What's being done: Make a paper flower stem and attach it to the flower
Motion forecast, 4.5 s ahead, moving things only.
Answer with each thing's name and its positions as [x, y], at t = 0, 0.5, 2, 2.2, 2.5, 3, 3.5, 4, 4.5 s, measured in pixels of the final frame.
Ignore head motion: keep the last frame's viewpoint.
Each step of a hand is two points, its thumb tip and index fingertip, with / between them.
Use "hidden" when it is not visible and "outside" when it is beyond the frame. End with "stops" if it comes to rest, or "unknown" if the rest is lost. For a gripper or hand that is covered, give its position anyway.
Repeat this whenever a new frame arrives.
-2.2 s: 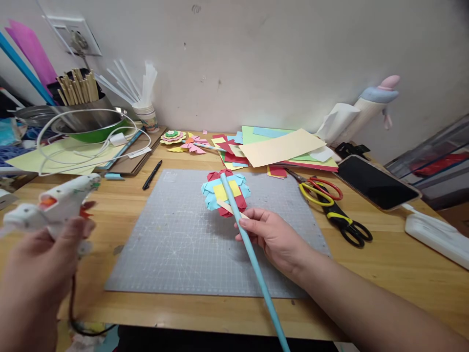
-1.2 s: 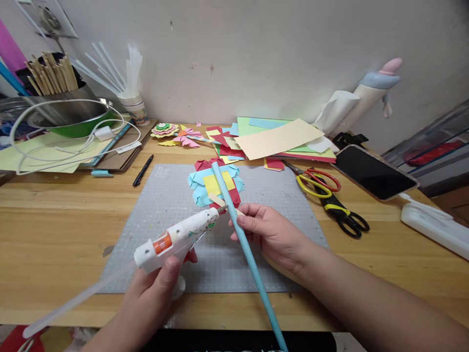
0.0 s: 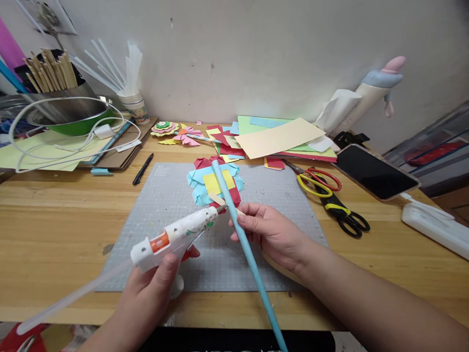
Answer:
white hot glue gun: [177, 238] hidden hidden [60, 229] stops
long beige paper strip: [274, 264] [275, 265] [278, 267] [289, 272] [283, 267] [272, 261] [269, 252] [270, 254] [272, 256]
right hand: [232, 215]/[235, 217] [232, 216]/[233, 217] [234, 210]/[235, 211] [238, 204]/[238, 205] [237, 205]/[236, 205] [231, 207]/[230, 213] [231, 213]/[225, 214] [232, 212]/[228, 217] [234, 213]/[231, 219]

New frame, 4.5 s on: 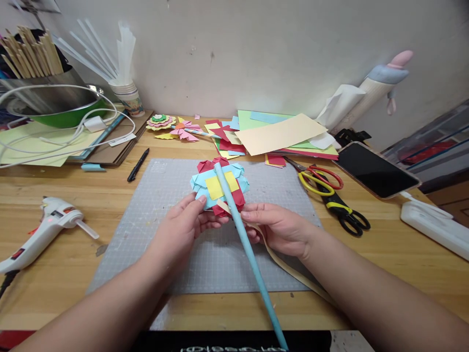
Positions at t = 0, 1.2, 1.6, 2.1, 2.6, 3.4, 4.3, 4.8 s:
layered paper flower with blue stem: [227, 193] [225, 201] [225, 202] [221, 214] [223, 213] stops
long beige paper strip: [277, 259] [266, 239] [275, 262] [288, 272] [246, 229] [243, 227] [249, 227] hidden
left hand: [208, 193]/[216, 197] [209, 209]/[213, 207] [210, 210]/[214, 206] [209, 216]/[210, 222] [213, 219]/[213, 222] [218, 215]/[218, 219] stops
right hand: [236, 214]/[233, 219] [235, 214]/[231, 218] [237, 214]/[232, 219] [229, 220]/[232, 229] [237, 233]/[236, 224] [240, 227]/[237, 226] [232, 233]/[237, 225] [233, 231]/[238, 230]

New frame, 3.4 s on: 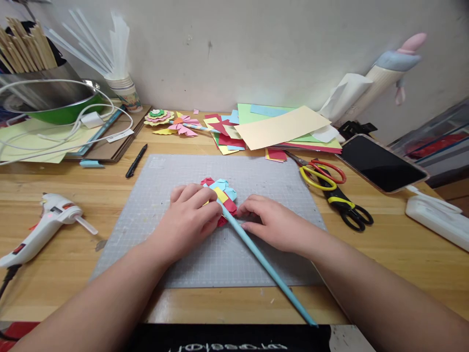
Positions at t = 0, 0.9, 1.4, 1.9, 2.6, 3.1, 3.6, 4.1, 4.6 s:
left hand: [216, 210]/[217, 214] [217, 210]/[217, 215] [218, 210]/[218, 212] [221, 208]/[220, 210] [223, 210]/[222, 213] [223, 209]/[222, 215] [226, 209]/[228, 209] stops
right hand: [239, 223]/[235, 222] [230, 229]/[235, 221] [232, 227]/[237, 225] [232, 226]/[235, 223] [233, 226]/[234, 223] [232, 226]/[234, 224] [236, 227]/[243, 228] [253, 222]/[252, 226] [245, 213]/[241, 212]

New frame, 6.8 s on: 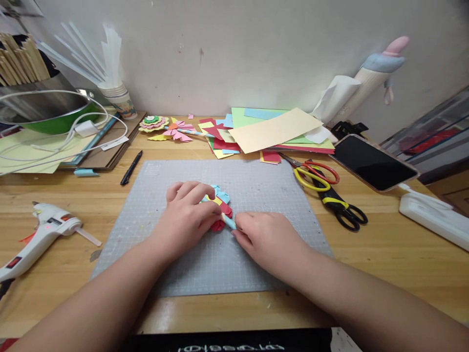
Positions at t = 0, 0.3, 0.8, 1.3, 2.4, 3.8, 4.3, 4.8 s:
white hot glue gun: [40, 239] [40, 239] [40, 239] [40, 239] [40, 239] hidden hidden [153, 268]
layered paper flower with blue stem: [221, 211] [220, 211] [219, 212] [222, 211] [212, 200] [210, 195] stops
long beige paper strip: hidden hidden hidden hidden [244, 218] [262, 271] [259, 270] [258, 270]
left hand: [217, 210]/[217, 213] [218, 214]/[218, 220] [215, 217]/[220, 215] [220, 215]/[224, 211] [213, 208]/[216, 198] unknown
right hand: [235, 229]/[240, 233] [235, 228]/[239, 233] [234, 228]/[239, 233] [234, 230]/[238, 229] [230, 225]/[236, 226] [225, 222]/[232, 226] stops

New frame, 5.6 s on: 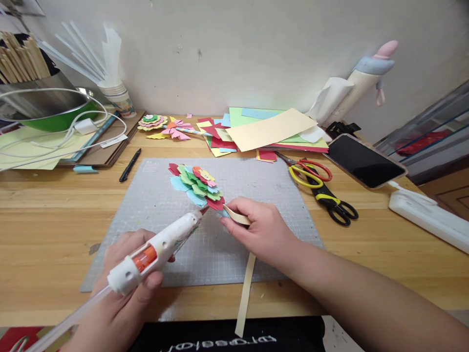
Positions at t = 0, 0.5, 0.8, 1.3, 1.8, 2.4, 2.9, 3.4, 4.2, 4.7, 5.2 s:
white hot glue gun: [160, 250] [160, 251] [160, 251] [159, 251] [157, 251] [158, 252] [158, 251] [158, 251] [152, 251] [149, 248] hidden
left hand: [160, 264]/[168, 253] [158, 264]/[163, 263] [158, 265]/[164, 262] [158, 263]/[164, 264] [155, 264]/[163, 263] [154, 267]/[162, 253] [155, 265]/[163, 252] [153, 266]/[165, 254] [147, 268]/[166, 249] [145, 261]/[162, 243] unknown
right hand: [221, 218]/[230, 223] [221, 218]/[232, 222] [221, 218]/[233, 222] [221, 218]/[231, 222] [221, 218]/[230, 222] [222, 218]/[228, 222] [221, 217]/[227, 222] [219, 216]/[226, 221] [218, 213]/[224, 220] [216, 214]/[223, 220] [220, 205]/[226, 222]

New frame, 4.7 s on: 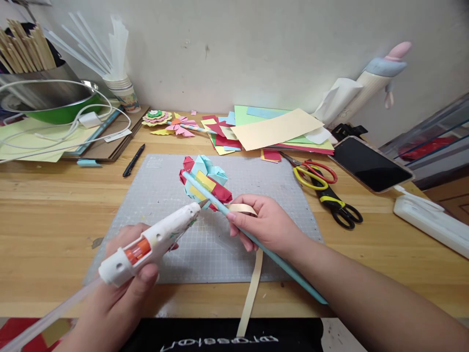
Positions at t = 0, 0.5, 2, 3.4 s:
white hot glue gun: [155, 243] hidden [129, 221] [129, 221]
layered paper flower with blue stem: [210, 195] [211, 191] [214, 182] [214, 185]
long beige paper strip: [259, 259] [261, 259] [244, 254] [246, 260]
right hand: [222, 212]/[228, 219] [227, 203]/[232, 220] [222, 216]/[230, 216] [223, 214]/[233, 213]

